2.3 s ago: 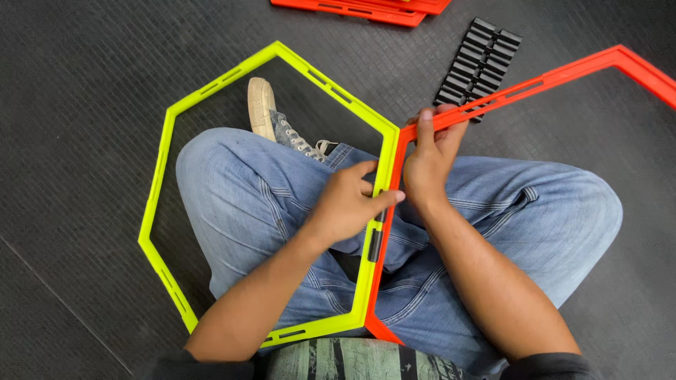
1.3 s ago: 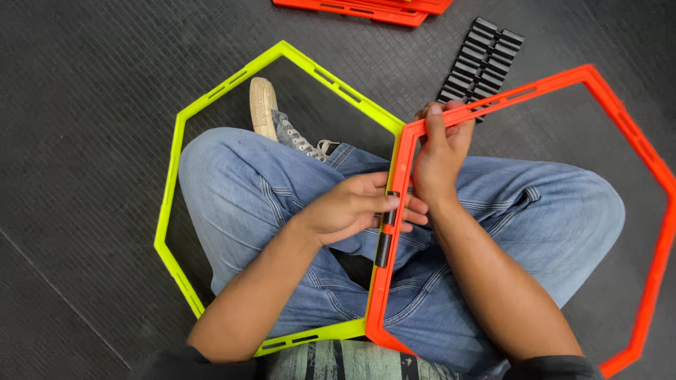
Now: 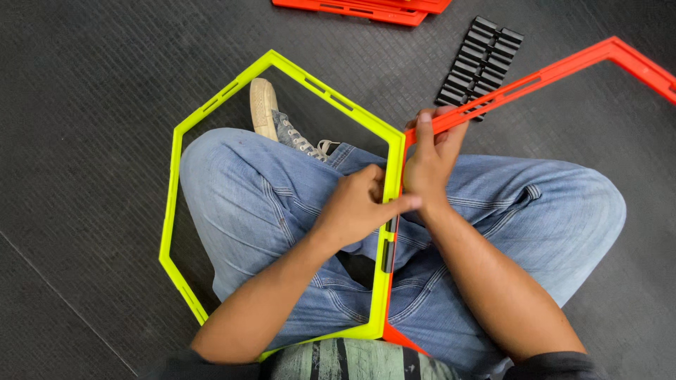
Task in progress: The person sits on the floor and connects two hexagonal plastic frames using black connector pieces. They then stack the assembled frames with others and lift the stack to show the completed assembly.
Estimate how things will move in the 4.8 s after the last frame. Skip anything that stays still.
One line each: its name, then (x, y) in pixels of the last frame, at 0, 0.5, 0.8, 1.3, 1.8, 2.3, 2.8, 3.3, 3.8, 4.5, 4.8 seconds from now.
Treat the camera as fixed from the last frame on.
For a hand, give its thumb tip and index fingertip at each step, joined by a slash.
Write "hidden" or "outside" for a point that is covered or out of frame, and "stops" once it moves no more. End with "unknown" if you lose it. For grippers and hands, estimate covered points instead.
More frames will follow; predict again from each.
yellow hexagonal frame with black connectors: (280, 206) (277, 205) (274, 207) (272, 208) (275, 208) (263, 209) (277, 209) (279, 206) (274, 207) stops
orange hexagonal frame: (560, 222) (529, 220) (549, 223) (547, 220) (569, 215) (555, 221) (559, 221) (518, 222) (547, 223) (556, 222) (547, 220)
left hand: (420, 204)/(390, 189) (407, 202)/(417, 185) (382, 175)/(417, 194) (403, 192)/(410, 180) (407, 173)/(408, 198) (369, 165)/(395, 218) (420, 207)/(386, 183) (411, 198)/(416, 187) (383, 168)/(413, 190) (378, 157)/(405, 188) (364, 153)/(393, 194)
right hand: (423, 116)/(438, 112) (442, 109)/(451, 106) (432, 114)/(444, 112) (421, 113)/(436, 108) (433, 114)/(445, 108) (410, 125)/(424, 118) (423, 117)/(434, 110) (449, 111)/(452, 108) (432, 115)/(440, 111) (430, 117)/(439, 110) (418, 119)/(429, 112)

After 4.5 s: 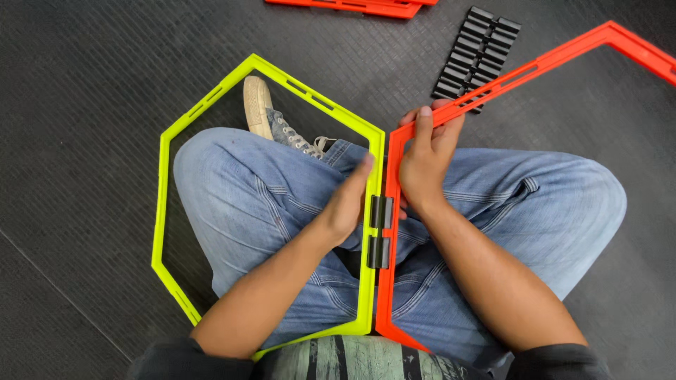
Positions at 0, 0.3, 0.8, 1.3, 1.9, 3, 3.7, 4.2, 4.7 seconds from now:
orange hexagonal frame: (555, 214) (545, 213) (566, 210) (513, 218) (514, 222) (523, 213) (560, 207) (508, 218) (518, 211)
left hand: (372, 152)/(401, 183) (359, 149)/(389, 190) (410, 192)/(386, 167) (396, 185)/(385, 167) (416, 241)/(391, 184) (364, 152)/(401, 197) (407, 212)/(388, 187) (380, 168)/(410, 196) (376, 162)/(401, 193)
right hand: (425, 110)/(434, 104) (412, 113)/(423, 106) (427, 105)/(437, 100) (439, 107)/(446, 104) (443, 112)/(449, 112) (425, 107)/(431, 104) (425, 103)/(435, 100) (444, 103)/(442, 104) (422, 104)/(429, 100)

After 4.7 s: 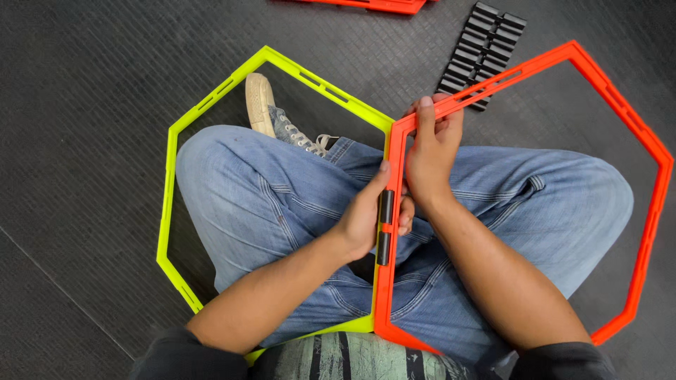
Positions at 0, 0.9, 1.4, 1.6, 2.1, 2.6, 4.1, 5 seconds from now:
yellow hexagonal frame with black connectors: (275, 201) (269, 203) (247, 193) (279, 201) (279, 204) (274, 204) (273, 211) (269, 188)
orange hexagonal frame: (523, 209) (545, 206) (564, 204) (563, 209) (562, 210) (526, 209) (499, 224) (527, 232)
left hand: (380, 160)/(404, 191) (366, 150)/(404, 192) (370, 156)/(393, 193) (413, 166)/(404, 188) (406, 221)/(415, 184) (359, 154)/(405, 180) (388, 168)/(390, 184) (381, 166)/(382, 191)
right hand: (426, 100)/(433, 97) (424, 104)/(433, 99) (412, 108)/(423, 101) (425, 104)/(438, 98) (445, 91)/(453, 88) (430, 100)/(434, 96) (405, 149)/(406, 124) (402, 147)/(407, 132)

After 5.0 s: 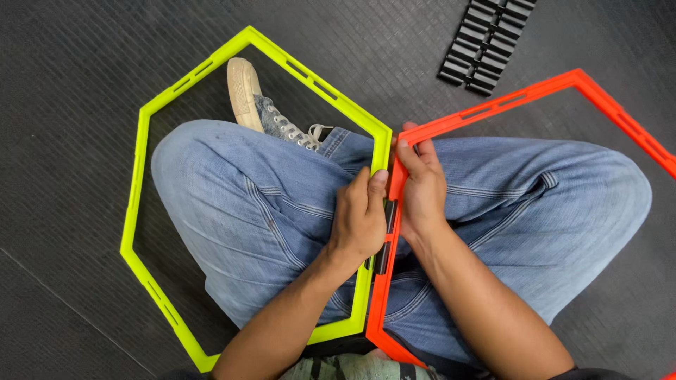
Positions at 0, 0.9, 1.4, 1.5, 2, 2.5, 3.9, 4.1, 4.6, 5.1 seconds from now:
yellow hexagonal frame with black connectors: (257, 195) (245, 191) (256, 195) (256, 193) (229, 180) (181, 160) (253, 183) stops
orange hexagonal frame: (539, 237) (550, 249) (565, 269) (571, 268) (573, 262) (559, 286) hidden hidden hidden outside
left hand: (381, 170)/(381, 195) (377, 168)/(381, 190) (373, 162)/(384, 189) (372, 165)/(382, 192) (374, 168)/(378, 191) (360, 175)/(373, 200) (328, 173)/(333, 150) (228, 119)/(231, 91) outside outside
right hand: (403, 144)/(408, 126) (397, 140)/(401, 124) (393, 160)/(406, 120) (391, 163)/(404, 124) (391, 163)/(402, 133) (387, 162)/(392, 145) (370, 271)/(365, 243) (399, 221)/(386, 188) outside outside

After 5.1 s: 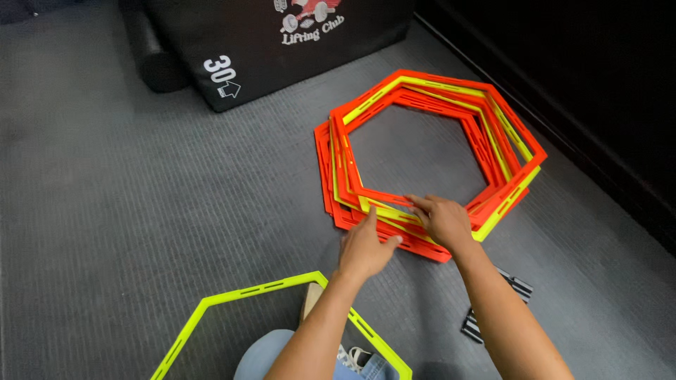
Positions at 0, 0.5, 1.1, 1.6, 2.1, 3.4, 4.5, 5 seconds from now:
yellow hexagonal frame with black connectors: (280, 354) (280, 354) (276, 374) outside outside outside outside outside
orange hexagonal frame: (435, 145) (435, 159) (446, 204) (446, 204) (446, 204) (446, 204) (446, 204) hidden
left hand: (400, 238)/(372, 208) (412, 281)/(389, 275) (431, 337)/(428, 349) (419, 327)/(428, 338) (421, 332)/(428, 363) (425, 329)/(439, 358) outside outside
right hand: (411, 209)/(408, 199) (420, 233)/(423, 215) outside outside outside outside outside outside

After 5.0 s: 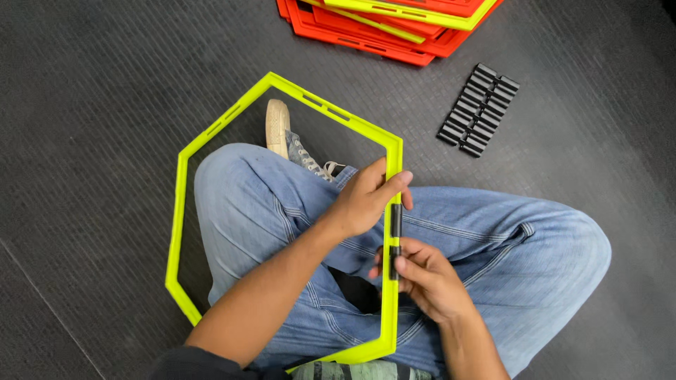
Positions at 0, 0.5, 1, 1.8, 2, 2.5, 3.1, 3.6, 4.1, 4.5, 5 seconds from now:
yellow hexagonal frame with black connectors: (285, 225) (283, 224) (277, 220) (271, 221) (275, 224) (284, 221) (271, 223) stops
left hand: (410, 174)/(404, 189) (402, 172)/(399, 183) (399, 175)/(398, 180) (405, 204)/(386, 186) (408, 191)/(382, 185) (394, 168)/(395, 184) (401, 170)/(400, 192) (403, 175)/(402, 191) (398, 168)/(400, 181) (380, 150)/(392, 172) (388, 156)/(390, 193)
right hand: (394, 263)/(379, 257) (394, 249)/(372, 239) (395, 238)/(372, 253) (400, 241)/(359, 247) (404, 236)/(365, 236) (397, 250)/(372, 246) (377, 249)/(401, 252) (384, 251)/(385, 235) (364, 259)/(384, 234) (407, 244)/(389, 224) (385, 255)/(364, 249)

